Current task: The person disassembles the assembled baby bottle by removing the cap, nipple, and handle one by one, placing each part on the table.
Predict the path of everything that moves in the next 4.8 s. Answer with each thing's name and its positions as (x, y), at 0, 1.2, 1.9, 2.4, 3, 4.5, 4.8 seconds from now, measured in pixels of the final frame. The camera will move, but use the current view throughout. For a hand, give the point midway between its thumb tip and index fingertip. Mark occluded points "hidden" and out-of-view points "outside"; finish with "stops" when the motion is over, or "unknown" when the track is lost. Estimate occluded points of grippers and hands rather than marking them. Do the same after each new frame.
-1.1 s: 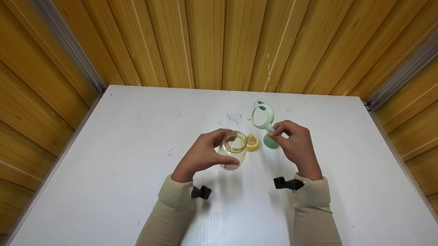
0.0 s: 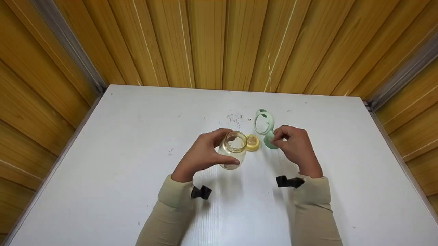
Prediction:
mint green bottle handle ring: (264, 123) (266, 128) (267, 132) (268, 134) (268, 136) stops
right hand: (277, 144) (279, 149) (279, 151) (279, 153) stops

